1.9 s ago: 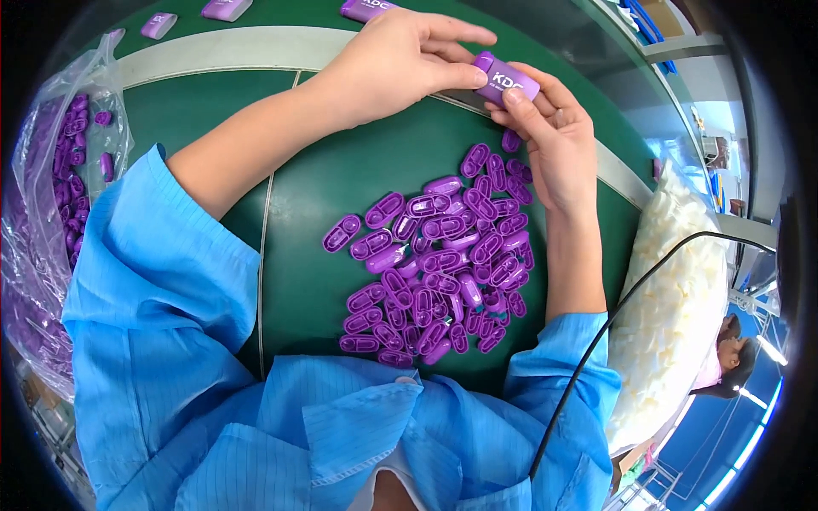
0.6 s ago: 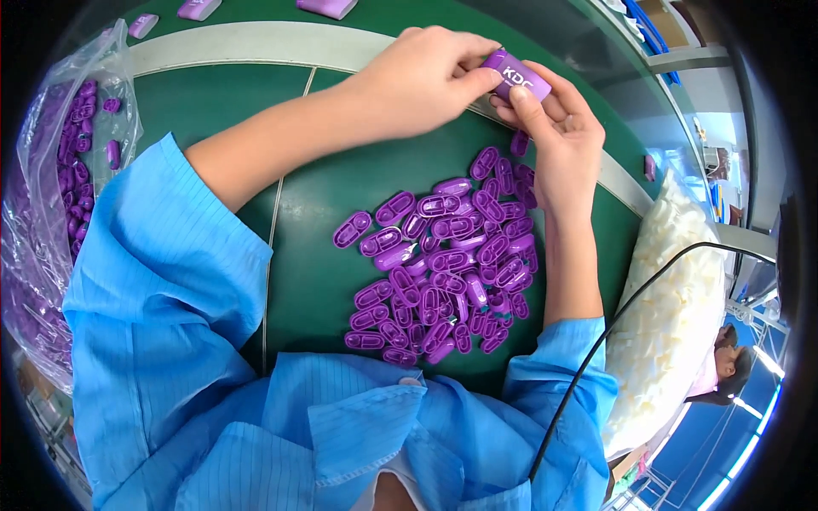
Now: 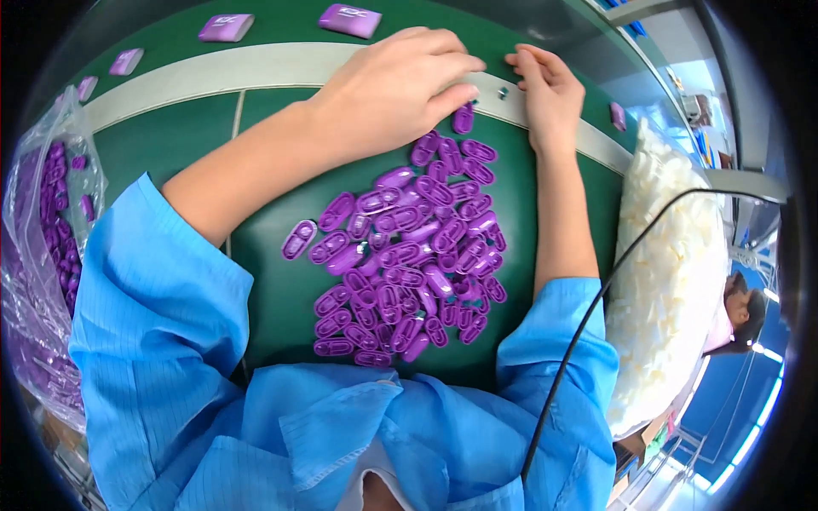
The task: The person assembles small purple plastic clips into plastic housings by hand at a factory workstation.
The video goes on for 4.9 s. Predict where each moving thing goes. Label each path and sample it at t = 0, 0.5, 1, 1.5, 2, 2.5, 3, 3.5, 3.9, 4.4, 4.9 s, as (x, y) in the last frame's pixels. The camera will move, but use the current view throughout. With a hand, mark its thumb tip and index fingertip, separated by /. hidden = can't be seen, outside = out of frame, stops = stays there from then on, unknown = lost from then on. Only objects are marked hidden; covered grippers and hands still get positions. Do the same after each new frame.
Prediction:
purple KDC housing: (619, 116) (614, 104) (473, 71) (470, 80) (466, 80) (384, 17) (329, 15) stops
purple KDC housing: hidden hidden hidden hidden (633, 126) (633, 126) (621, 115) (614, 108) (523, 50) (467, 80) (451, 78)
purple oval plastic clip: (463, 118) (450, 95) (433, 51) (438, 63) (443, 67) (364, 8) (304, 11) stops
purple oval plastic clip: (426, 148) (426, 148) (426, 148) (426, 148) (426, 148) (426, 148) (423, 140) (430, 79) (428, 56) (436, 64) (439, 66)
left hand: (469, 91)/(466, 63) (463, 107)/(471, 82) (431, 66)/(441, 41) (432, 74)/(433, 51) (433, 89)/(445, 52) (364, 13)/outside (398, 138)/(430, 132) (430, 87)/(447, 67) (430, 75)/(436, 57) (433, 76)/(438, 55) (430, 101)/(444, 45)
right hand: (522, 52)/(517, 47) (610, 101)/(620, 98) (477, 77)/(470, 59) (460, 88)/(456, 66) (456, 90)/(464, 64) (586, 75)/(588, 72) (615, 99)/(616, 96) (611, 103)/(625, 111) (533, 63)/(531, 53) (464, 87)/(458, 67) (460, 89)/(470, 66)

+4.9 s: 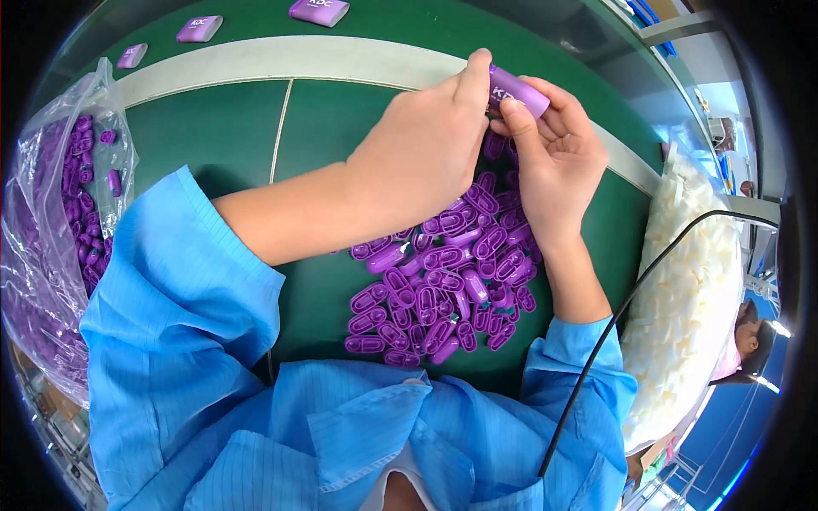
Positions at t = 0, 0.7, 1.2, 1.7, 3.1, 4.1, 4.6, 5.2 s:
purple KDC housing: (516, 96) (513, 89) (494, 93) (470, 99) (351, 45) stops
purple KDC housing: hidden (656, 151) (656, 151) (656, 151) (656, 151) (656, 151) (656, 151) (610, 86)
purple oval plastic clip: (492, 79) (491, 70) hidden hidden (316, 43) stops
purple oval plastic clip: hidden hidden hidden hidden hidden hidden (431, 62) (471, 50)
left hand: (480, 112)/(497, 59) (471, 122)/(493, 53) (514, 79)/(524, 111) (523, 47)/(509, 58) (481, 168)/(477, 96) (394, 100)/(387, 90) (430, 78)/(425, 41) (470, 69)/(475, 37)
right hand: (509, 103)/(517, 81) (518, 91)/(515, 77) (486, 137)/(471, 113) (509, 91)/(496, 80) (503, 79)/(485, 75) (485, 77)/(475, 74) (507, 86)/(491, 79) (597, 81)/(602, 80)

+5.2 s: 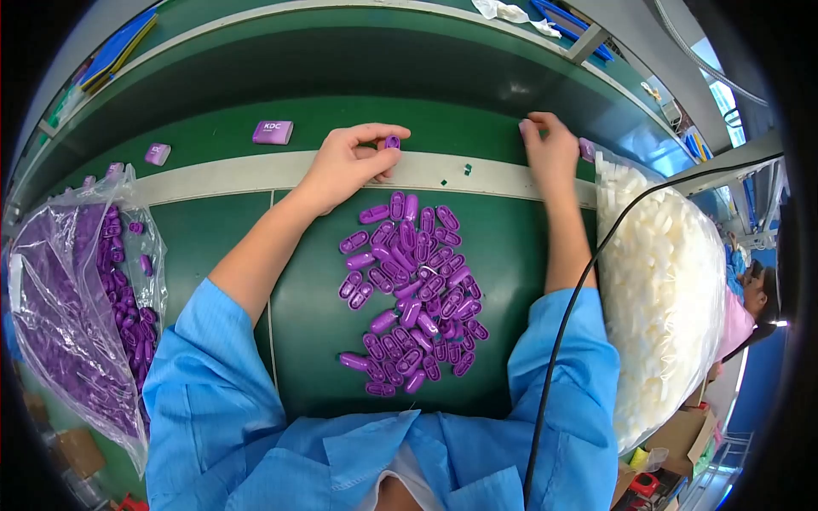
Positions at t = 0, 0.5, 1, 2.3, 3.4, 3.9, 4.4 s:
purple KDC housing: (525, 126) (443, 130) (432, 151) (428, 166) (383, 111) (345, 118) (345, 118)
purple KDC housing: (587, 149) (587, 149) (587, 149) (587, 149) hidden (461, 144) (443, 144)
purple oval plastic clip: (391, 144) (400, 148) (404, 148) (402, 164) (372, 100) (331, 113) (331, 113)
purple oval plastic clip: (374, 213) (374, 213) (374, 213) (374, 213) (374, 213) (375, 210) (419, 154)
left hand: (398, 156)/(401, 127) (400, 155)/(404, 137) (403, 154)/(410, 145) (416, 167)/(414, 145) (373, 107)/(363, 95) (374, 214)/(373, 197) (417, 152)/(419, 147)
right hand: (518, 125)/(525, 122) (464, 141)/(465, 136) (439, 157)/(444, 151) (439, 174)/(436, 147) (495, 113)/(505, 99) (464, 145)/(465, 131) (445, 144)/(434, 139)

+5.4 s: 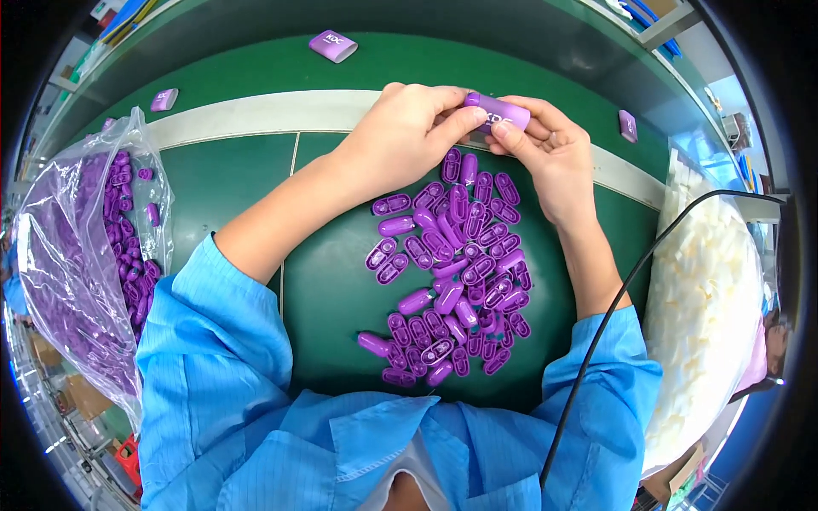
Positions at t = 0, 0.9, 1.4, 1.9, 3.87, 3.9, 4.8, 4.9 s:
purple KDC housing: (501, 116) (424, 53) (184, 87) stops
purple KDC housing: (628, 124) (612, 108) (511, 98) (486, 110) (433, 72) (426, 68) (374, 57) (374, 57)
purple KDC housing: hidden hidden hidden (636, 131) (636, 131) (636, 131) (489, 101) (482, 104)
purple oval plastic clip: (472, 102) (399, 46) (276, 55) stops
purple oval plastic clip: (451, 165) (451, 165) (458, 165) (451, 97) (414, 62) (408, 58) (236, 80) (236, 80)
left hand: (476, 119)/(472, 113) (405, 56)/(391, 44) (455, 171)/(443, 150) (456, 104)/(461, 81) (426, 75)/(419, 56) (413, 67)/(408, 50) (454, 97)/(456, 73) (453, 97)/(455, 72)
right hand: (497, 125)/(496, 102) (599, 93)/(613, 87) (516, 104)/(511, 89) (484, 119)/(478, 101) (507, 94)/(512, 77) (522, 89)/(525, 75) (494, 106)/(488, 90) (487, 110)/(481, 92)

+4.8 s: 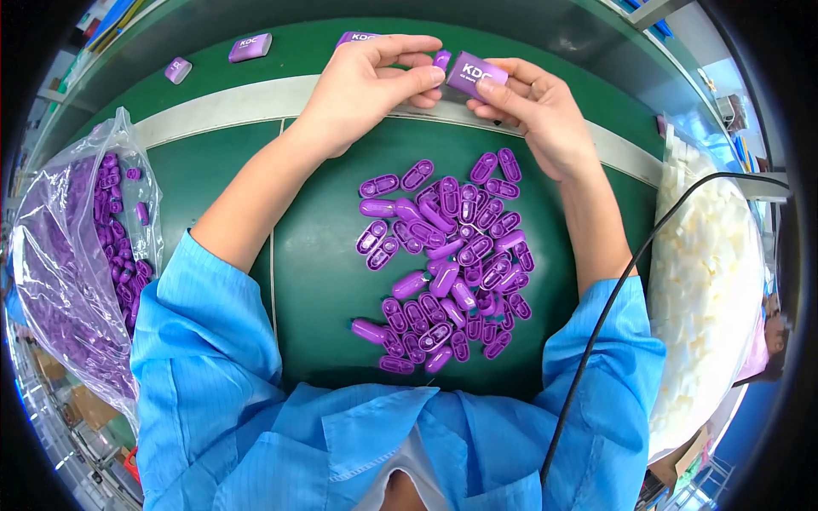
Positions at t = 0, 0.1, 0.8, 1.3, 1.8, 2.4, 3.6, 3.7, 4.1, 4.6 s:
purple KDC housing: (478, 77) (471, 80) (472, 84) (463, 80) (473, 79) (350, 50) stops
purple KDC housing: (662, 125) (662, 125) (662, 125) (662, 125) (662, 125) (633, 98) (482, 81) (478, 88) (477, 91) (478, 96)
purple oval plastic clip: (441, 63) (445, 63) (448, 74) (438, 71) (452, 63) (326, 50) stops
left hand: (442, 76)/(443, 53) (441, 76)/(443, 52) (450, 95)/(445, 67) (450, 85)/(446, 46) (451, 80)/(442, 45) (372, 89)/(392, 70) (450, 88)/(453, 71) (449, 85)/(451, 71) (449, 95)/(452, 79) (451, 101)/(449, 85)
right hand: (484, 84)/(478, 69) (477, 88)/(471, 72) (474, 99)/(471, 77) (470, 94)/(467, 69) (466, 90)/(474, 66) (640, 85)/(639, 80) (492, 81)/(486, 63) (485, 89)/(479, 70) (480, 95)/(476, 75) (475, 104)/(472, 83)

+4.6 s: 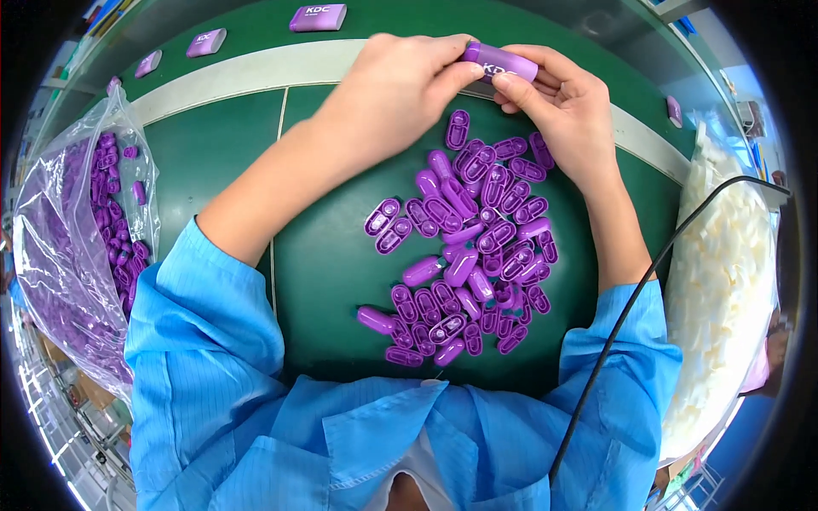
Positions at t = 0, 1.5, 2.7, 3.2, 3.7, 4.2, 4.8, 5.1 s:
purple KDC housing: (506, 66) (442, 30) (256, 37) stops
purple KDC housing: (674, 111) (674, 111) (497, 61) (497, 71) (496, 59) (494, 69) (485, 68) (472, 38)
purple oval plastic clip: (473, 54) (413, 24) (234, 45) stops
purple oval plastic clip: (458, 129) (458, 129) (457, 55) (457, 64) (455, 47) (459, 53) (459, 53) (444, 27)
left hand: (474, 72)/(471, 55) (424, 26)/(412, 10) (471, 69)/(471, 48) (476, 84)/(476, 57) (456, 63)/(458, 37) (465, 69)/(463, 53) (460, 88)/(447, 47) (446, 40)/(442, 21)
right hand: (499, 77)/(496, 55) (564, 41)/(557, 38) (518, 60)/(489, 50) (514, 67)/(488, 57) (496, 69)/(489, 54) (493, 81)/(486, 61) (484, 85)/(492, 59) (491, 52)/(497, 29)

